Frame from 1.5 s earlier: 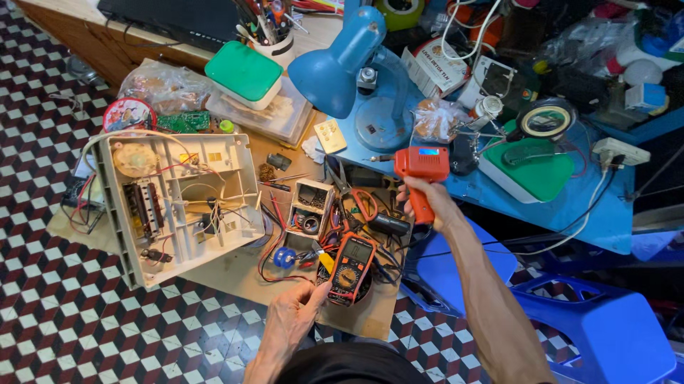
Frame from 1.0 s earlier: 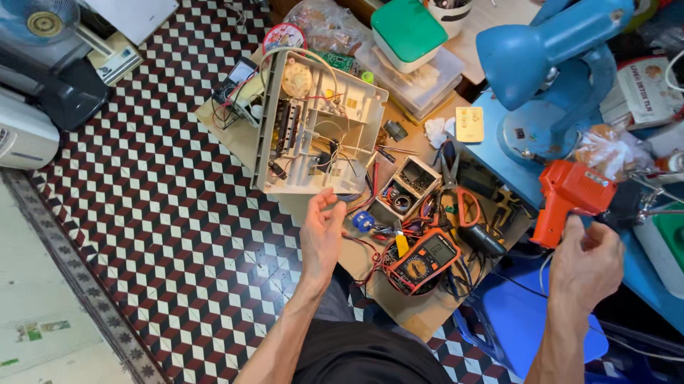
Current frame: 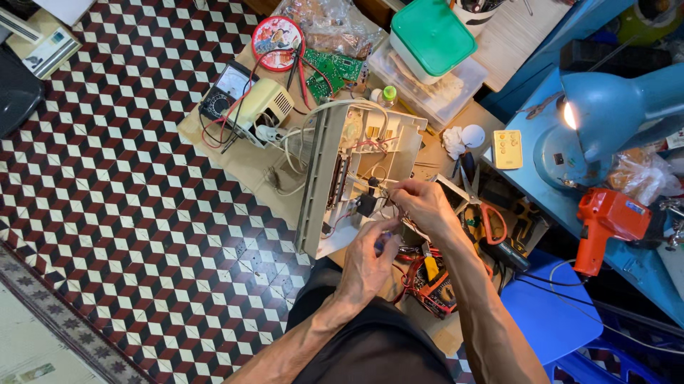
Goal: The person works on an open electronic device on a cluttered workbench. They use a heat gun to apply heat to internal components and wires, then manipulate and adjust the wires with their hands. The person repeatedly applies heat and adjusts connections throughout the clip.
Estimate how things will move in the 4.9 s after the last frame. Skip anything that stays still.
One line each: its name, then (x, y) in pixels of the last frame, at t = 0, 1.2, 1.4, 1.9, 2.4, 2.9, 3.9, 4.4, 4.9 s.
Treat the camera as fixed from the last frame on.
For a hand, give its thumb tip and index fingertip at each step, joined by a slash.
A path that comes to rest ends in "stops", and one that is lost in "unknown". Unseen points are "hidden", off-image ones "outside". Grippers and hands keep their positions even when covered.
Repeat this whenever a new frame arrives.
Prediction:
bunch of thin device wires: (387, 192) (393, 177) (394, 177) (401, 186) (406, 192) (407, 197) (400, 203) stops
left hand: (397, 237)/(395, 219) (387, 245)/(391, 232) (388, 243)/(396, 229) (401, 205)/(400, 202) (392, 203)/(397, 204) (390, 206)/(397, 206) (394, 216)/(395, 201) (385, 209)/(380, 195) (394, 220)/(393, 204)
right hand: (393, 192)/(389, 195) (417, 160)/(412, 156) (417, 161)/(412, 157) (427, 167)/(423, 163) (445, 170)/(440, 165) (442, 183)/(436, 176) (408, 214)/(404, 205) (424, 204)/(420, 190) (424, 205)/(422, 187)

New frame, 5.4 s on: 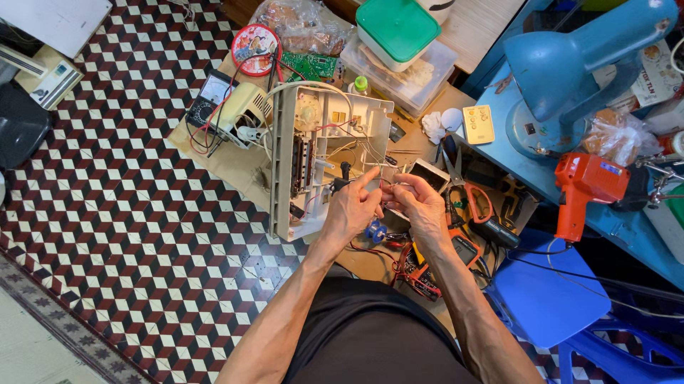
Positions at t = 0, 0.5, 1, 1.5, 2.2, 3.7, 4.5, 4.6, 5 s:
bunch of thin device wires: (383, 179) (379, 180) (380, 180) (381, 180) (381, 182) (378, 181) (364, 177) (365, 179) (370, 171)
left hand: (379, 193)/(376, 168) (374, 193)/(377, 167) (379, 188)/(380, 168) (381, 183)/(380, 189) (378, 185)/(381, 188) (376, 182)/(372, 175) (339, 163)/(350, 164) (343, 166)/(352, 166) (346, 169)/(354, 166)
right hand: (399, 188)/(395, 179) (391, 187)/(382, 193) (389, 194)/(384, 189) (385, 187)/(394, 189) (393, 188)/(382, 194) (391, 188)/(388, 190) (386, 188)/(383, 191) (388, 187)/(385, 190) (400, 176)/(394, 171)

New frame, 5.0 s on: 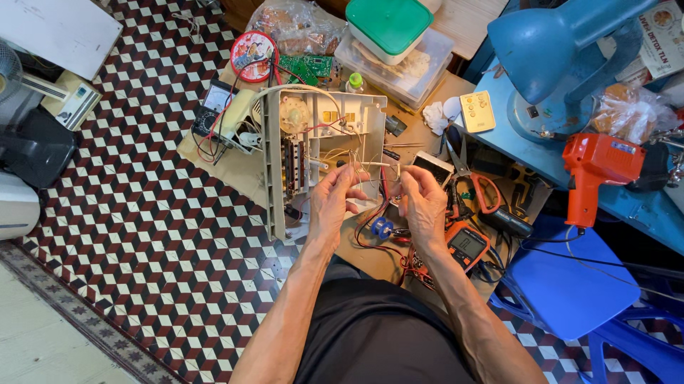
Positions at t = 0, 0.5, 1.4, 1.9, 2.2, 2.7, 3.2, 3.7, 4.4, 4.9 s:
bunch of thin device wires: (372, 171) (364, 167) (368, 171) (365, 173) (365, 172) (365, 172) (360, 173) (370, 167) (357, 163) (333, 169)
left hand: (348, 169)/(357, 166) (357, 171)/(363, 167) (346, 182)/(350, 171) (342, 185)/(339, 175) (333, 186)/(335, 182) (332, 184)/(335, 188) (328, 179)/(330, 175) (340, 177)/(343, 176) (331, 173)/(318, 165) (340, 175)/(324, 177)
right hand: (402, 174)/(397, 170) (374, 174)/(369, 173) (396, 160)/(394, 163) (395, 164)/(392, 168) (396, 162)/(392, 165) (397, 161)/(393, 164) (390, 178)/(382, 178) (414, 158)/(407, 164) (398, 150)/(396, 142) (344, 166)/(340, 161)

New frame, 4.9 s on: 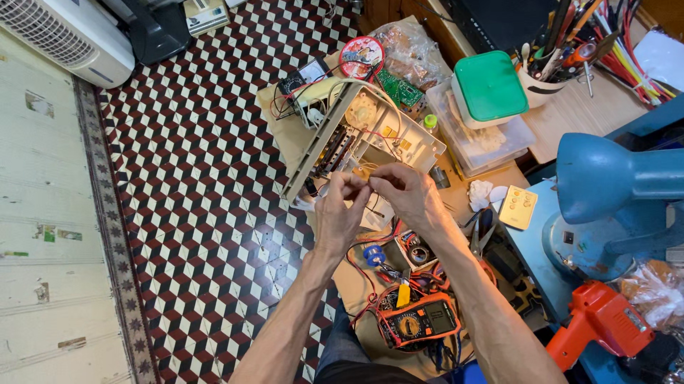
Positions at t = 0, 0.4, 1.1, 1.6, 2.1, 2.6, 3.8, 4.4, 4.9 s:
orange soldering gun: (603, 324) (603, 324) (603, 324) (603, 324) (603, 324) (603, 324) (472, 267) (466, 263) (479, 267)
blue solder wire spool: (374, 255) (374, 255) (374, 255) (374, 255) (374, 255) (374, 255) (376, 257) (369, 265) (405, 278)
left hand: (368, 188)/(355, 182) (375, 186)/(367, 177) (366, 159)/(363, 159) (363, 158)/(360, 159) (361, 166)/(357, 169) (361, 165)/(362, 166) (371, 271)/(381, 261) (370, 274)/(362, 273) (397, 263)/(399, 242)
right hand: (375, 183)/(376, 177) (378, 169)/(376, 175) (383, 172)/(380, 166) (399, 203)/(401, 185) (546, 284)/(537, 279) outside (449, 275)/(454, 280) (446, 272)/(457, 274) (455, 274)/(468, 274)

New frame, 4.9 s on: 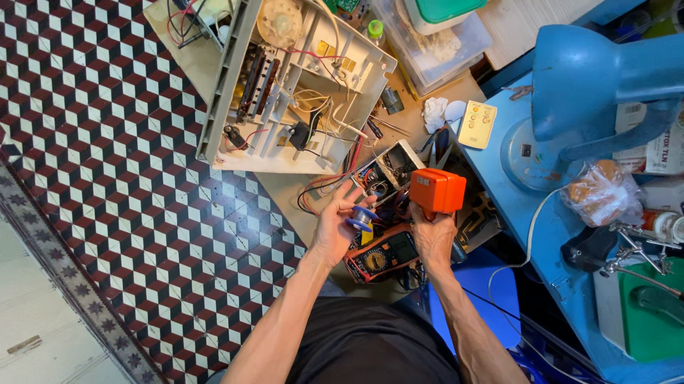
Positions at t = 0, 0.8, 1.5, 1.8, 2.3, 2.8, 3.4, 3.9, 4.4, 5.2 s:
orange soldering gun: (436, 193) (463, 212) stops
blue solder wire spool: (361, 219) (381, 199) (375, 194) (378, 194) (378, 193) (380, 193) stops
left hand: (350, 205)/(350, 180) (386, 172)/(387, 174) (381, 170)/(378, 172) (384, 170)/(381, 173) (385, 169)/(382, 173) (386, 169)/(383, 173) (389, 168)/(385, 170) stops
right hand: (412, 203)/(425, 201) (433, 220)/(437, 212) (430, 221)/(433, 213) (430, 222)/(435, 213) (431, 221)/(434, 214) stops

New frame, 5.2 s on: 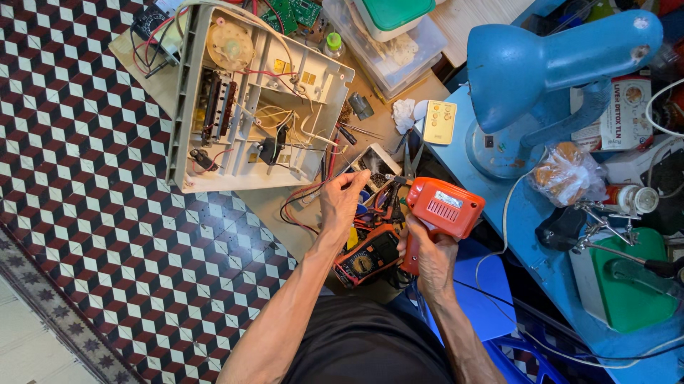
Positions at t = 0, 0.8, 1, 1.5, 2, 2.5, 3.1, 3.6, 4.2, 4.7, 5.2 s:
orange soldering gun: (441, 211) (407, 194) (406, 193) (399, 192) (398, 161) (324, 113) (312, 111) stops
blue solder wire spool: (362, 197) (313, 221) (317, 208) (295, 212) (295, 212) (295, 212) hidden hidden hidden hidden hidden
bunch of thin device wires: (280, 119) (280, 119) (280, 119) (280, 119) (280, 119) (266, 121) (253, 123) (233, 131) (229, 139) (237, 133) (235, 134)
left hand: (366, 172)/(364, 176) (299, 210)/(297, 207) (304, 203)/(303, 199) (239, 185)/(245, 180) (234, 131)/(231, 122) (220, 107)/(225, 107) (216, 101)/(223, 105) (217, 96)/(219, 105) (222, 102)/(223, 107) (223, 108)/(222, 105) (215, 105)/(216, 109)
right hand: (410, 218)/(410, 215) (384, 208)/(390, 210) (382, 208)/(390, 209) (375, 206)/(384, 213) (361, 183)/(364, 169) (290, 138)/(291, 126) (283, 131)/(281, 124) (284, 131)/(280, 128) (288, 131)/(281, 131) (292, 128)/(284, 129) (288, 133)/(281, 127)

